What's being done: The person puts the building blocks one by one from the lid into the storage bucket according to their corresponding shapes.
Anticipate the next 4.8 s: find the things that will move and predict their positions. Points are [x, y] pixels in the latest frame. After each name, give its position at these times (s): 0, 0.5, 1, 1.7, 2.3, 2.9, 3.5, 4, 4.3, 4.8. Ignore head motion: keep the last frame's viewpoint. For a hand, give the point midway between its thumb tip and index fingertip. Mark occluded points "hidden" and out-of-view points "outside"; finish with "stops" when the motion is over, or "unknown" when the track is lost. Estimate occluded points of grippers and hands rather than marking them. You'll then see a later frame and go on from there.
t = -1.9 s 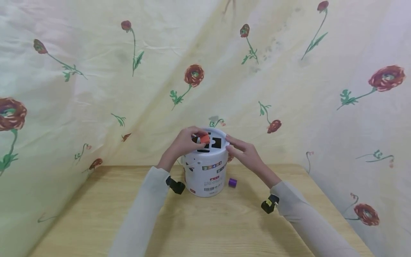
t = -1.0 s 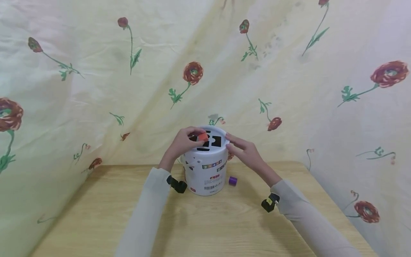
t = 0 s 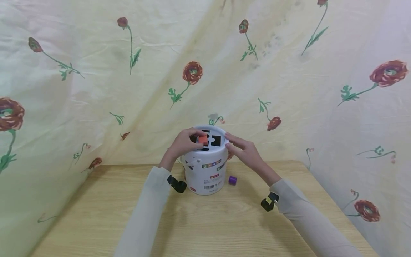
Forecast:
purple cylinder block: [232, 181] [232, 181] [232, 181] [232, 181] [232, 181] [232, 181] hidden hidden hidden [234, 194]
left hand: [212, 140] [212, 141] [212, 140] [210, 136] [221, 147] [246, 181] [245, 187] [244, 186] [244, 184] [245, 193]

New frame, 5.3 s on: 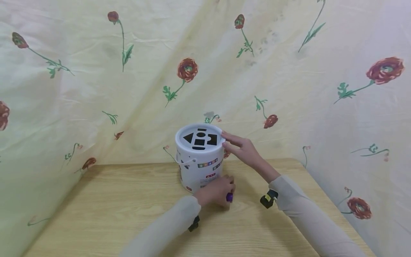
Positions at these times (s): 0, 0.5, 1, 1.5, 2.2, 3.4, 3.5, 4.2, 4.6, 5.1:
purple cylinder block: [229, 197] [229, 200] [227, 201] [228, 201] [222, 195] [211, 148] [210, 144] [204, 125] [204, 125] [205, 122]
left hand: [238, 201] [236, 203] [234, 203] [235, 203] [229, 198] [217, 151] [216, 146] [212, 127] [213, 126] [213, 123]

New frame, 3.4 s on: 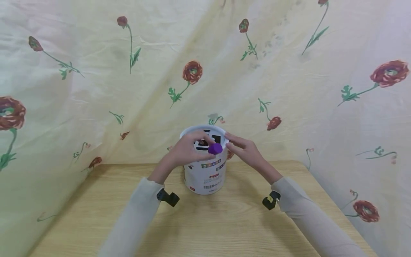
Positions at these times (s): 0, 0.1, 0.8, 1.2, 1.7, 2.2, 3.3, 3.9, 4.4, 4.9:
purple cylinder block: [215, 148] [214, 145] [208, 126] [208, 126] [209, 123] [207, 126] [204, 127] [204, 129] [205, 129] hidden
left hand: [221, 151] [220, 146] [216, 128] [216, 127] [217, 125] [215, 128] [212, 129] stops

